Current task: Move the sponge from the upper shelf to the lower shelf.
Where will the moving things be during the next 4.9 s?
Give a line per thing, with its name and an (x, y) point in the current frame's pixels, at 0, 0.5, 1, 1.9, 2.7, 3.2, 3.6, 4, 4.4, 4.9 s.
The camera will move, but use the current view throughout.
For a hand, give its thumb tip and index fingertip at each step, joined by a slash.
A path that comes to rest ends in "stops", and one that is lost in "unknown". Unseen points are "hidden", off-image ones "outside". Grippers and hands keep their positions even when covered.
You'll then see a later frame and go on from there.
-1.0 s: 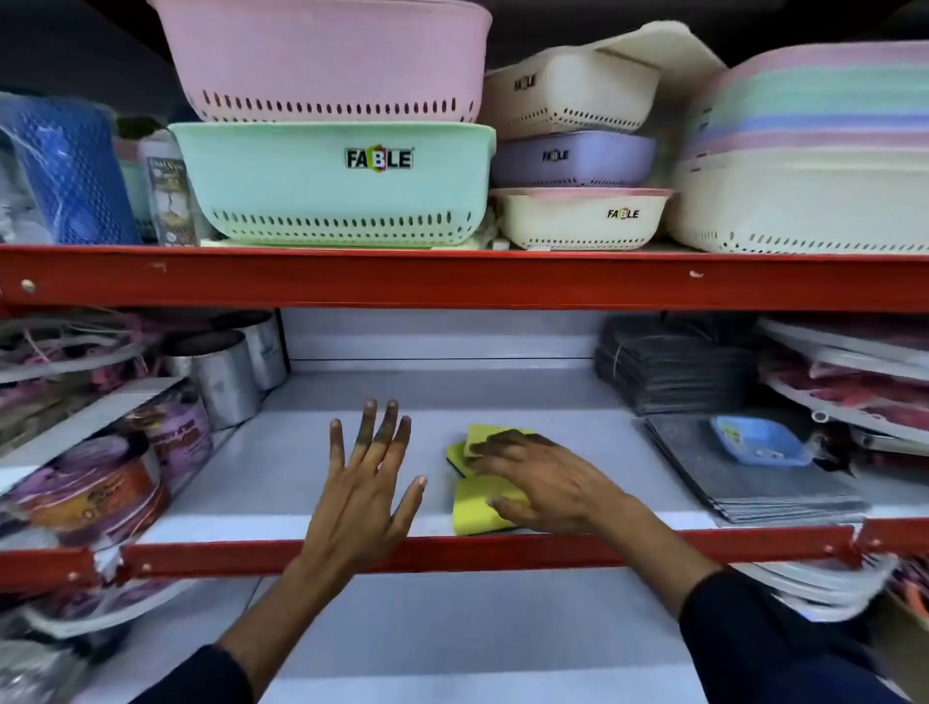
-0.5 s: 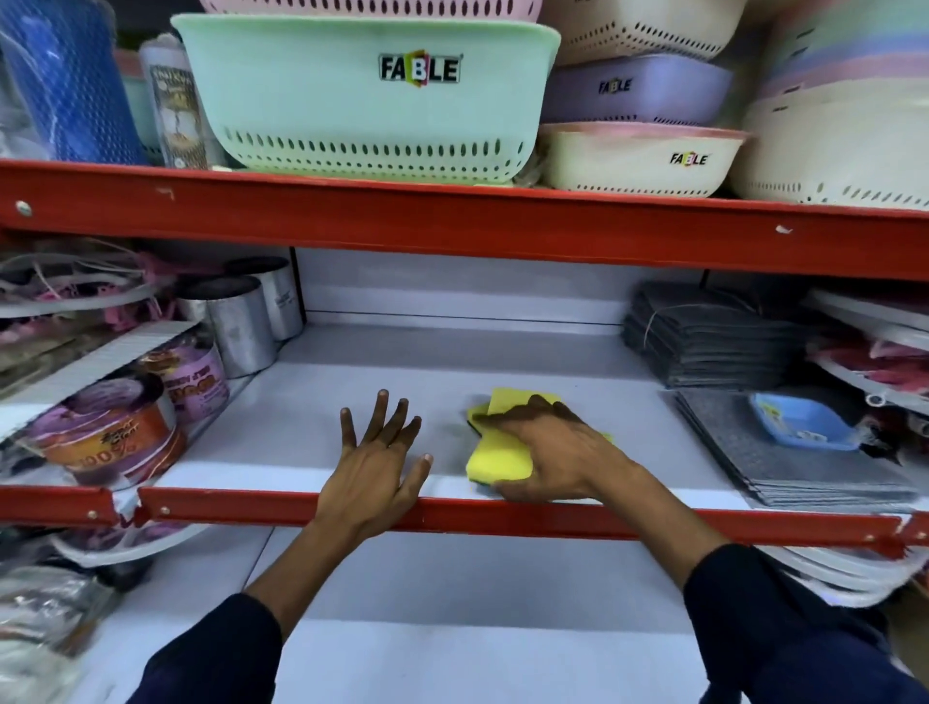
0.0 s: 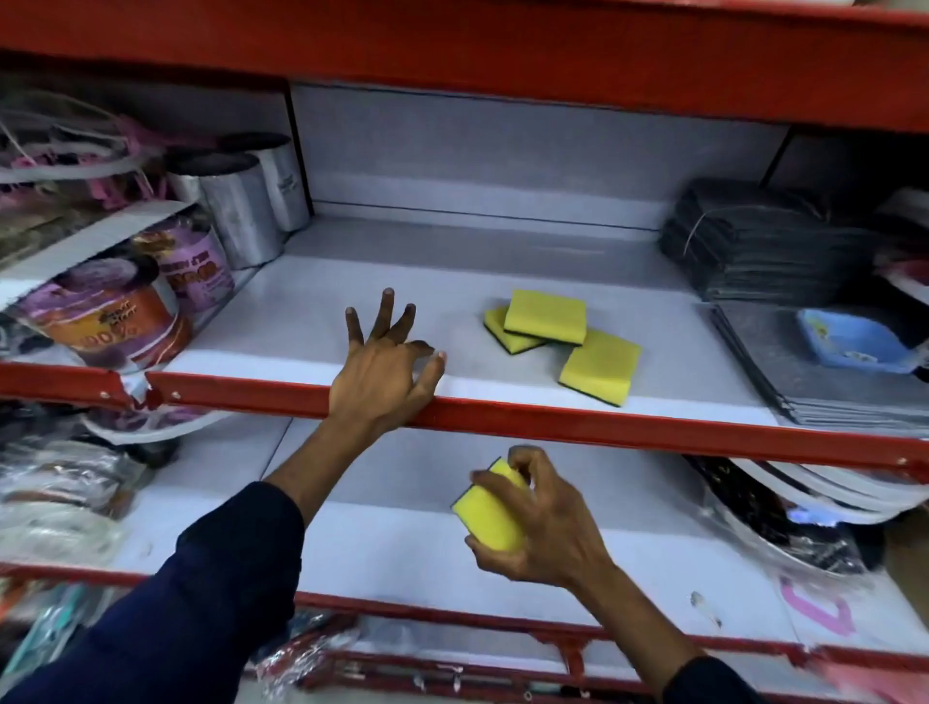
yellow sponge: (491, 509) (488, 575) stops
yellow sponge: (546, 315) (546, 315) (546, 315) (600, 382) (533, 578) stops
yellow sponge: (601, 366) (601, 366) (601, 366) (601, 366) (601, 366) (601, 366) (597, 355) (660, 449) (597, 559) (583, 579)
left hand: (440, 353)/(432, 351) (433, 355)/(429, 352) (435, 356)/(429, 330) stops
right hand: (470, 542)/(477, 474) (463, 560)/(503, 533) (528, 368)/(533, 373) (566, 407)/(604, 333) (521, 566)/(547, 539) (591, 410)/(598, 397) (568, 364)/(604, 321) (625, 462)/(658, 417) (573, 574)/(584, 546) (617, 473)/(623, 467)

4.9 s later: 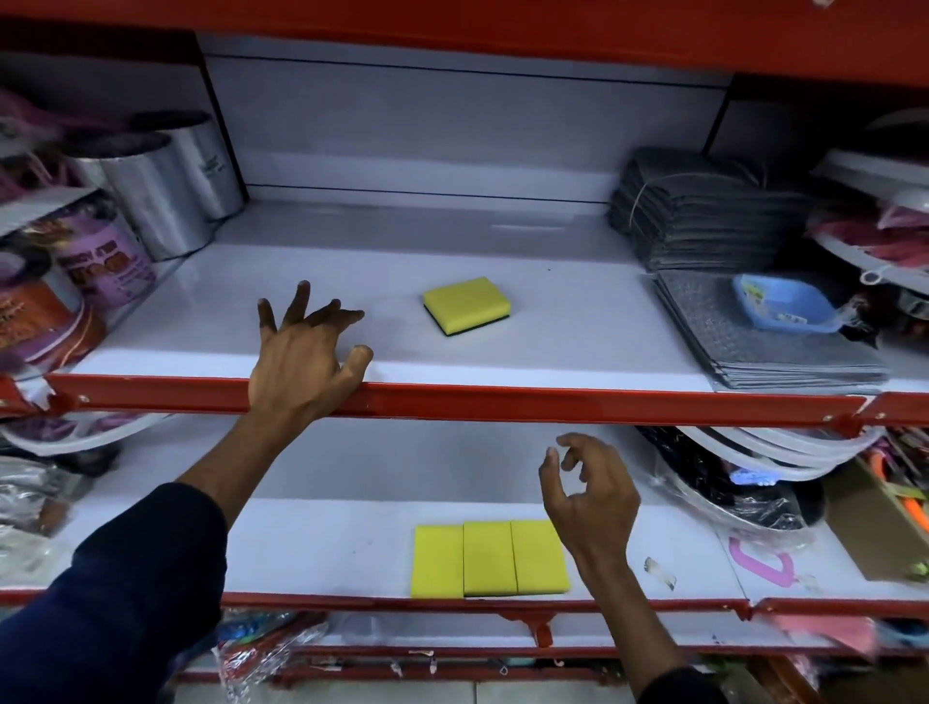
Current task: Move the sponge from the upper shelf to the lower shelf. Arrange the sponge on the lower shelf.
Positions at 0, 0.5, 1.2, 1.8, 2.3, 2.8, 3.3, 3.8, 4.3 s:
yellow sponge: (466, 305) (456, 303) (394, 520) (369, 546) (369, 550) (386, 564) stops
left hand: (358, 345)/(357, 314) (360, 347)/(357, 313) (357, 345)/(358, 312) (358, 346)/(361, 314) (373, 519)/(386, 494) (365, 601)/(380, 560) (377, 589)/(387, 556) (375, 599)/(387, 558) (380, 563)/(385, 558)
right hand: (556, 450)/(561, 443) (431, 321)/(477, 280) (396, 569)/(389, 494) (375, 583)/(380, 517) (448, 579)/(444, 547) (443, 579)/(436, 543) (448, 573)/(443, 542) (495, 596)/(489, 566) (529, 571)/(521, 544)

